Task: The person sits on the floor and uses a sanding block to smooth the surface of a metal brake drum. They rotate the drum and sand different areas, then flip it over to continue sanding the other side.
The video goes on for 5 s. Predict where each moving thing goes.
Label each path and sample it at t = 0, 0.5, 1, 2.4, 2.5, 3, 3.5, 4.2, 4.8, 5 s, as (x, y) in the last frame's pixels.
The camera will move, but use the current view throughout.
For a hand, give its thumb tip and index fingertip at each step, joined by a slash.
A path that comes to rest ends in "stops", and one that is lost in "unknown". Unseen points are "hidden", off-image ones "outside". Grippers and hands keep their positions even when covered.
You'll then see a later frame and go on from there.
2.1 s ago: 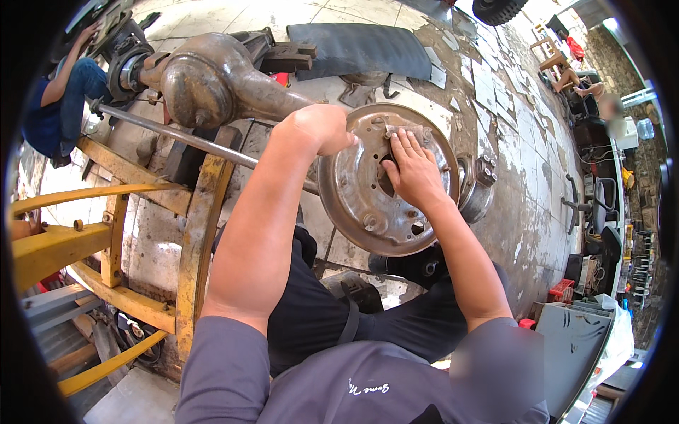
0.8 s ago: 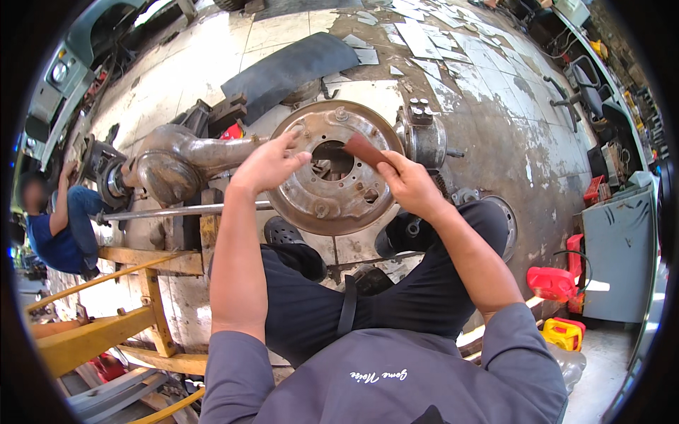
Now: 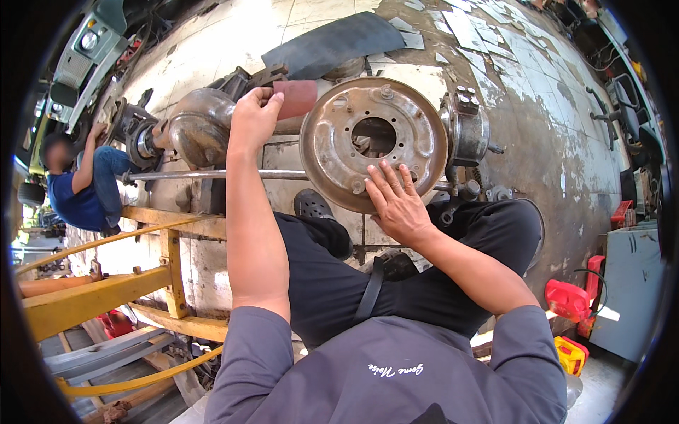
shiny round metal brake plate: (373, 141) (379, 136) (359, 73) (377, 132) (377, 132) (375, 131) (379, 128) (383, 128) (367, 131) (368, 129)
reddish-brown sandpaper piece: (294, 98) (278, 83) (256, 70) (299, 86) (304, 91) (349, 111) (387, 131) (409, 142) (313, 105) (283, 116)
left hand: (280, 95)/(275, 96) (258, 84)/(256, 85) (237, 76)/(238, 77) (282, 86)/(279, 86) (291, 90)/(287, 90) (383, 144)/(381, 135) (396, 153)/(399, 146) (405, 173)/(417, 158) (300, 100)/(307, 98) (266, 107)/(270, 104)
right hand: (380, 209)/(370, 181) (393, 193)/(377, 177) (388, 64)/(379, 44) (445, 106)/(452, 112) (447, 106)/(453, 110) (458, 102)/(466, 98) (461, 105)/(468, 98) (447, 111)/(454, 102) (431, 133)/(440, 137) (433, 135)/(445, 143)

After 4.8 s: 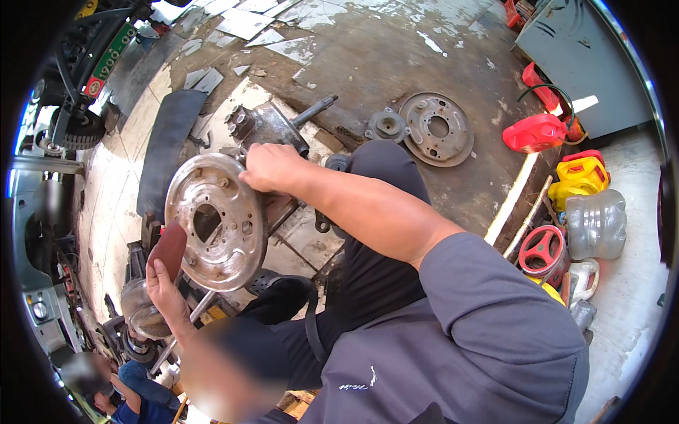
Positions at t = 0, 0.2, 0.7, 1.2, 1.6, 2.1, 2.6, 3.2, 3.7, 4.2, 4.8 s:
shiny round metal brake plate: (213, 223) (212, 220) (221, 217) (222, 221) (205, 222) (212, 76) (470, 153) (455, 211) stops
rusty round metal brake plate: (437, 128) (437, 128) (437, 128) (437, 128) (437, 128) (437, 128) (437, 128) (437, 128) (437, 128) (437, 121) (468, 115)
reddish-brown sandpaper piece: (168, 250) (171, 262) (198, 249) (202, 243) (188, 239) (148, 220) (177, 253) (182, 268) (183, 274) (172, 271) (161, 257)
left hand: (157, 260)/(161, 249) (156, 271)/(158, 263) (177, 251)/(180, 245) (179, 246)/(186, 240) (166, 248)/(173, 240) (131, 233)/(137, 218) (160, 256)/(164, 249) (166, 268)/(167, 264) (167, 273)/(171, 270) (158, 273)/(162, 269) (148, 272)/(151, 261)
right hand: (243, 179)/(259, 165) (246, 177)/(268, 163) (239, 172)/(259, 179) (247, 196)/(263, 197) (230, 195)/(230, 185) outside (495, 144)/(496, 142) (476, 191)/(470, 182) (437, 168)/(440, 164) (434, 172)/(440, 159) (487, 100)/(489, 95)

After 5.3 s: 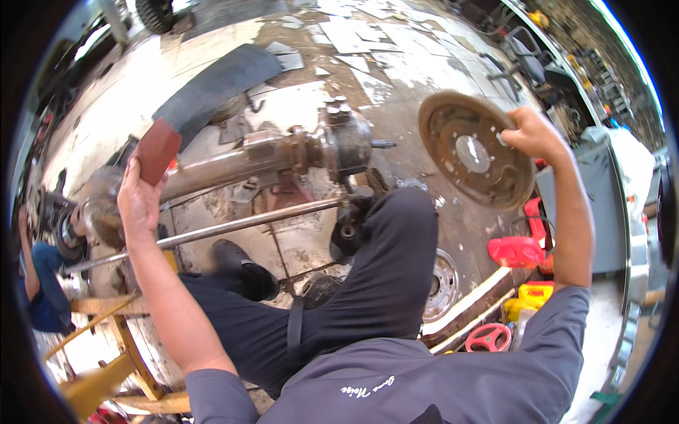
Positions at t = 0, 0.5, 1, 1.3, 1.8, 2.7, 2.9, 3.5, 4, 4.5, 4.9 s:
rusty round metal brake plate: (475, 152) (268, 77) (253, 164) (250, 179) (239, 181) (243, 176) stops
reddish-brown sandpaper piece: (156, 152) (103, 157) (98, 166) (120, 155) (198, 176) (244, 150) (259, 150) (254, 144) (270, 164) (270, 173) (275, 184)
left hand: (129, 160)/(139, 146) (89, 176)/(94, 165) (84, 186)/(89, 172) (105, 163)/(113, 156) (217, 180)/(212, 170) (280, 174)/(274, 154) (291, 174)/(273, 150) (301, 176)/(280, 149) (307, 206)/(291, 173) (303, 211)/(290, 186) (265, 180)/(254, 156)
right hand: (504, 135)/(505, 131) (290, 11)/(287, 11) (297, 128)/(296, 131) (302, 149)/(311, 164) (304, 142)/(316, 143) (316, 135)/(326, 134) (316, 138)/(325, 136) (315, 145)/(322, 137) (316, 147)/(321, 139) (311, 144)/(313, 140) (310, 147)/(314, 143)

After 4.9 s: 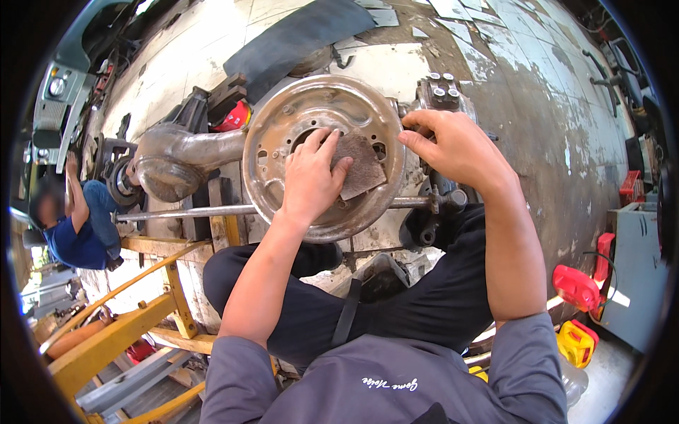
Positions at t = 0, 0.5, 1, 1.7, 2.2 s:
reddish-brown sandpaper piece: (358, 165) (344, 145) (372, 131) (405, 115) (376, 96)
left hand: (346, 159)/(336, 128) (322, 126)/(319, 111) (229, 116)/(206, 111) (252, 137)/(236, 126) (251, 133)/(236, 123)
right hand: (407, 136)/(412, 128) (373, 168)/(342, 122) (414, 158)/(373, 123) (385, 154)/(404, 109) (352, 124)/(372, 80)

